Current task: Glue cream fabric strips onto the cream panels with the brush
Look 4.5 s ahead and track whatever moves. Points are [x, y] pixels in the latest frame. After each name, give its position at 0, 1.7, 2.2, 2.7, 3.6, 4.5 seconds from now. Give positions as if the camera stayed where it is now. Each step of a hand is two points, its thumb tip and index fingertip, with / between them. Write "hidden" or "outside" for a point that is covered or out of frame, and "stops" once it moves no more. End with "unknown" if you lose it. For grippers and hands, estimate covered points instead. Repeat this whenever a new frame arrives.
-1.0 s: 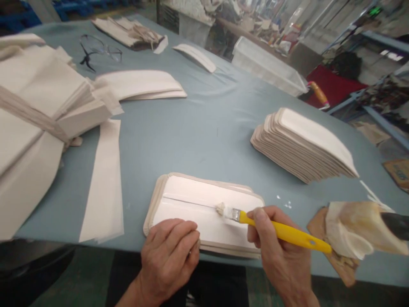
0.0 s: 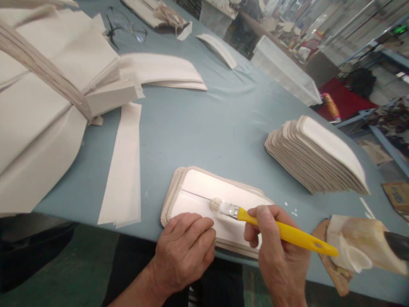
yellow-handled glue brush: [270, 227] [333, 251] [297, 256] [230, 265] [189, 251] [230, 244]
thin cream fabric strip: [127, 165] [127, 165] [127, 165] [127, 165] [127, 167] [162, 171]
left hand: [208, 232]/[216, 234] [208, 222]/[214, 226] [171, 253]/[181, 245] [97, 234]/[100, 216] [121, 229]/[119, 230] [180, 231]/[186, 233]
right hand: [257, 202]/[246, 218] [336, 237]/[311, 243] unknown

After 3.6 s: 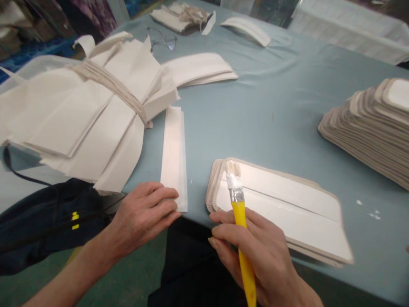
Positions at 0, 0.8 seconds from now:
yellow-handled glue brush: [242, 230] [287, 229]
thin cream fabric strip: [174, 159] [207, 158]
left hand: [176, 208]/[176, 208] [232, 210]/[239, 213]
right hand: [217, 233]/[213, 240] [249, 225]/[258, 227]

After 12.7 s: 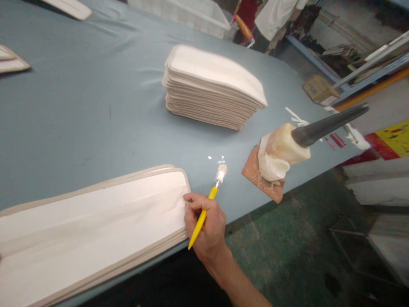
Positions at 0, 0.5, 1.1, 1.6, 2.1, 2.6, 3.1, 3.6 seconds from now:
yellow-handled glue brush: [204, 213] [198, 212] [172, 223] [90, 269] [71, 272] [63, 272] [47, 279] [53, 274]
thin cream fabric strip: [96, 224] [97, 223] [110, 224] [112, 224] [102, 228] [102, 231] [97, 234] [105, 231]
right hand: [191, 206]/[190, 208] [188, 208]/[181, 214] [158, 231]/[149, 232] outside/[54, 285] outside/[13, 299] outside outside outside

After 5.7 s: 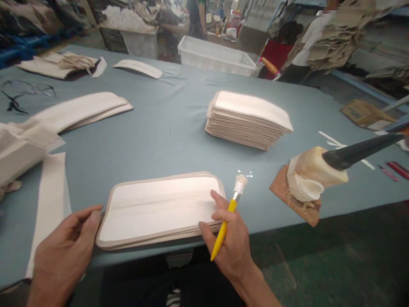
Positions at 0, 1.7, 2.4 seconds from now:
yellow-handled glue brush: [228, 218] [237, 225] [236, 228]
right hand: [202, 221]/[207, 221] [221, 220]/[223, 222] [217, 225]/[220, 228]

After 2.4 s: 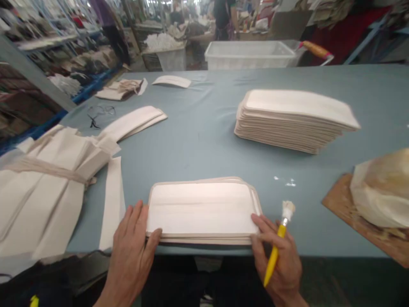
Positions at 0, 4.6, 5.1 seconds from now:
cream panel with beige border: [201, 208] [239, 111] [239, 111]
left hand: [156, 231]/[150, 206] [121, 254]/[122, 242] [113, 256]/[122, 242]

